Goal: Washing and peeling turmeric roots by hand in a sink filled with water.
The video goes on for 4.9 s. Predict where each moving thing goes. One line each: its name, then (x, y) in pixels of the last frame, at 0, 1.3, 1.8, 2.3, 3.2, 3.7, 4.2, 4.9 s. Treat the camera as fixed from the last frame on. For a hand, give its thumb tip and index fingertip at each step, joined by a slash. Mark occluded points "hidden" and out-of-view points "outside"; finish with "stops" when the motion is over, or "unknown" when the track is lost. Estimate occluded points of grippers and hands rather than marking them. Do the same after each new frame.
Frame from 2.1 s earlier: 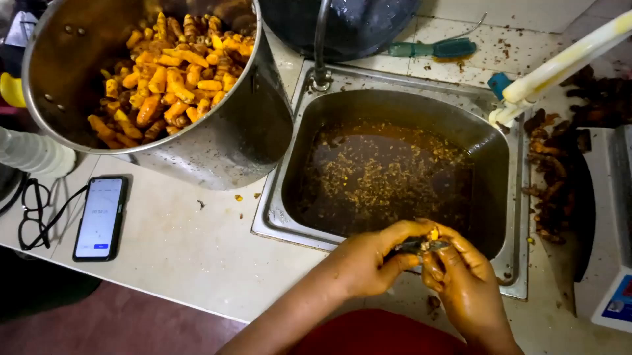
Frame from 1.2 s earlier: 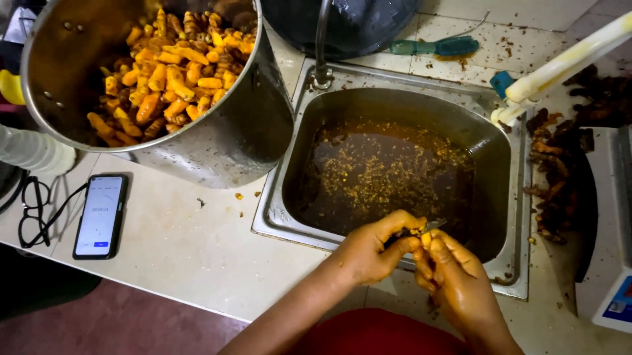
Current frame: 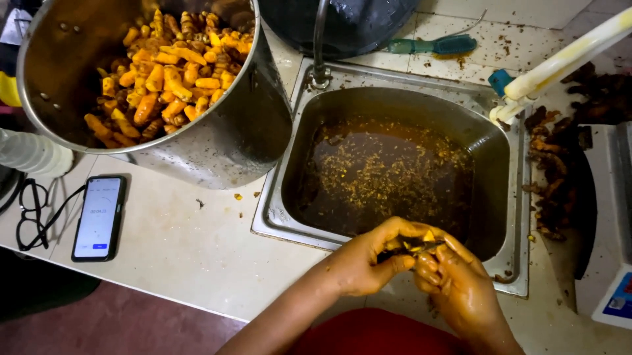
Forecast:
small knife with dark handle: (397, 250) (395, 238) (393, 233) (392, 223) (393, 248) (383, 250) stops
small peeled turmeric piece: (428, 240) (423, 239) (430, 231) (420, 232) (423, 233) (416, 251) (415, 257) (417, 250)
left hand: (413, 259)/(425, 233) (407, 242)/(419, 230) (400, 241)/(411, 210) (394, 229)/(409, 207) (397, 258)/(415, 222) (399, 258)/(416, 237) (396, 257)/(413, 238) (399, 253)/(415, 235)
right hand: (441, 247)/(419, 230) (433, 238)/(428, 243) (442, 236)/(435, 249) (428, 237)/(410, 222) (429, 242)/(424, 214) (420, 254)/(412, 234) (415, 260)/(413, 235) (422, 251)/(410, 234)

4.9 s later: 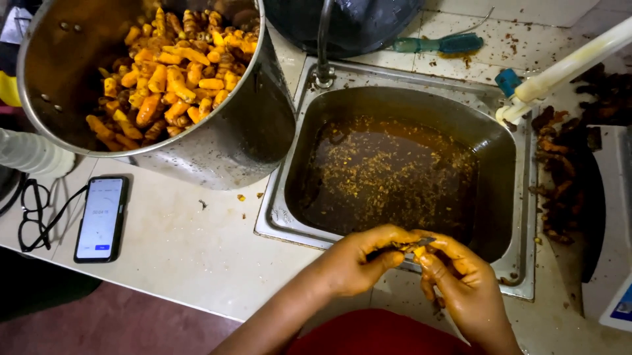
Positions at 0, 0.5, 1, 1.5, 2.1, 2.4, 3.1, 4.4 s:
left hand: (402, 257)/(419, 238) (399, 263)/(414, 240) (402, 251)/(415, 235) (406, 269)/(421, 232) (402, 255)/(417, 235) (404, 272)/(415, 234) (405, 256)/(418, 240) (398, 255)/(410, 241)
right hand: (425, 253)/(413, 236) (428, 253)/(415, 239) (416, 259)/(405, 256) (431, 257)/(422, 233) (420, 258)/(414, 264) (429, 256)/(410, 229) (418, 256)/(405, 253) (422, 263)/(418, 245)

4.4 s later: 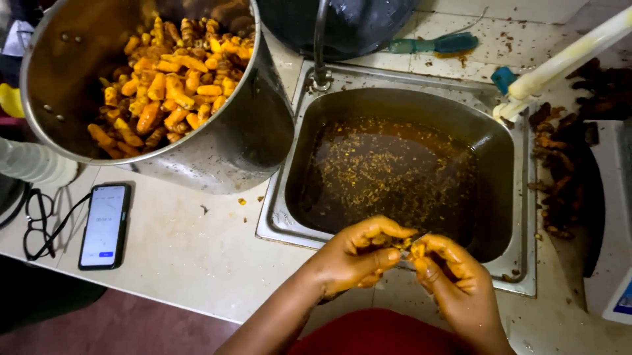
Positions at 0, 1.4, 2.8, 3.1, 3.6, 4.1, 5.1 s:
small knife with dark handle: (390, 245) (394, 266) (379, 264) (358, 246) (333, 230) (318, 231) (315, 228)
small peeled turmeric piece: (418, 250) (420, 263) (408, 260) (391, 250) (370, 229) (359, 235) hidden
left hand: (398, 254)/(410, 240) (405, 283)/(421, 250) (391, 283)/(403, 251) (371, 251)/(380, 242) (340, 238)/(356, 222) (326, 235)/(343, 223) (318, 242)/(329, 224)
right hand: (422, 261)/(418, 244) (434, 270)/(426, 253) (416, 273)/(421, 262) (391, 254)/(391, 251) (366, 233)/(374, 224) (360, 237)/(357, 225) (365, 98)/(362, 96)

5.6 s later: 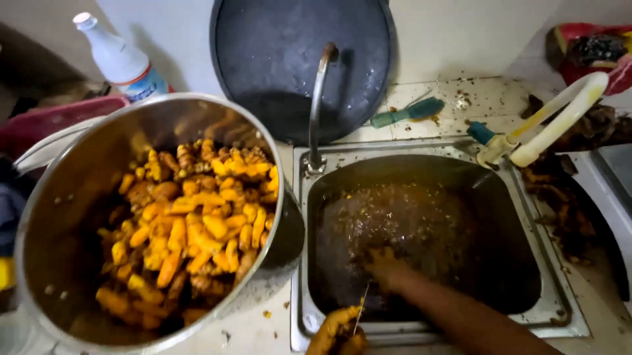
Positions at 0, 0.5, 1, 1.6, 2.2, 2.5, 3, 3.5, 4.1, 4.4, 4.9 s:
small knife with dark handle: (357, 320) outside outside (399, 344) (407, 302) (424, 274) (436, 284) (456, 293) (468, 305) (444, 309) (443, 285)
handful of unpeeled turmeric roots: hidden hidden hidden hidden (438, 282) (443, 275) (460, 265) (459, 272) (463, 273) (465, 274) (478, 292)
left hand: (360, 337)/(360, 308) outside/(378, 339) (419, 351)/(409, 326) (409, 350)/(392, 326) (419, 301)/(413, 280) (445, 278)/(429, 262) (448, 262)/(456, 273) (473, 289)/(456, 259) (479, 303)/(459, 259) (449, 295)/(447, 260) (466, 286)/(442, 285)
right hand: (386, 284)/(361, 268) (431, 294)/(418, 294) (432, 282)/(417, 276) (352, 303)/(353, 305) (441, 236)/(402, 259) (463, 232)/(423, 237) (461, 257)/(449, 246) (467, 258)/(453, 249) (473, 274)/(454, 255) (471, 272)/(451, 263) (486, 281)/(450, 258)

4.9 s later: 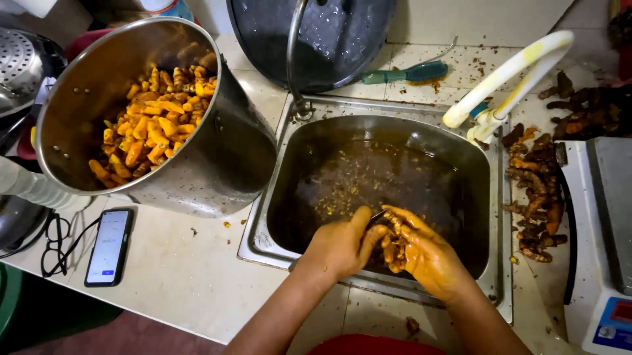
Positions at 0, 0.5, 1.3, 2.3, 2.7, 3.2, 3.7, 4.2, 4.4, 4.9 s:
small knife with dark handle: (363, 227) (350, 237) (352, 241) (329, 255) (318, 252) (318, 255) (334, 260) (327, 257) (333, 261) (329, 264)
handful of unpeeled turmeric roots: (395, 243) (395, 241) (396, 236) (397, 251) (396, 253) (391, 263) (390, 254) (385, 261) (387, 254) (382, 259)
left hand: (381, 231)/(365, 228) (393, 245)/(373, 228) (397, 250)/(372, 236) (389, 262)/(373, 251) (383, 265)/(364, 250) (384, 274)/(366, 248) (383, 268)/(367, 259) (387, 279)/(361, 253) (385, 274)/(370, 256) (383, 278)/(356, 257)
right hand: (402, 232)/(385, 209) (397, 232)/(380, 218) (408, 224)/(392, 217) (397, 227)/(387, 234) (392, 230)/(390, 233) (380, 239)/(381, 250) (396, 236)/(385, 238) (394, 242)/(386, 247) (400, 243)/(390, 243) (397, 248)/(389, 245)

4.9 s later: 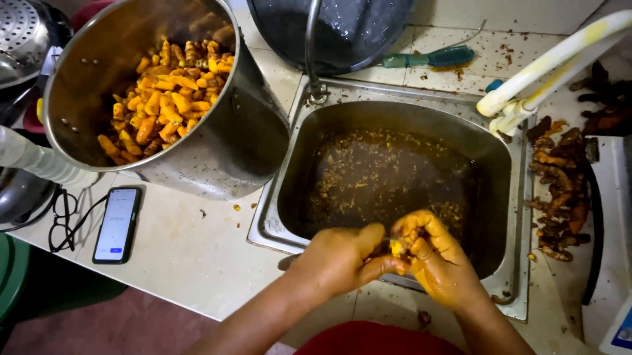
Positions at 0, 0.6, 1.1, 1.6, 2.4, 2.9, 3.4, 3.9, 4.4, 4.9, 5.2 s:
small knife with dark handle: (344, 252) (329, 247) (319, 244) (327, 243) (327, 245) (335, 241) (335, 249) (334, 248) (340, 247) (335, 244) (332, 250)
handful of unpeeled turmeric roots: (400, 249) (403, 263) (399, 254) (398, 250) (398, 248) (397, 237) (396, 236) (401, 233) (399, 239) (402, 243) (403, 243)
left hand: (400, 269)/(372, 246) (402, 287)/(368, 252) (391, 274)/(370, 253) (397, 274)/(370, 241) (399, 270)/(370, 243) (396, 257)/(372, 235) (396, 258)/(369, 242) (393, 250)/(383, 230) (397, 256)/(380, 231) (397, 261)/(372, 237) (394, 265)/(379, 251)
right hand: (417, 239)/(407, 236) (413, 254)/(404, 249) (405, 244)/(394, 241) (406, 242)/(388, 236) (406, 236)/(397, 229) (409, 232)/(399, 221) (402, 231)/(390, 230) (406, 227)/(397, 219) (408, 232)/(394, 219) (410, 234)/(391, 224) (411, 231)/(399, 225)

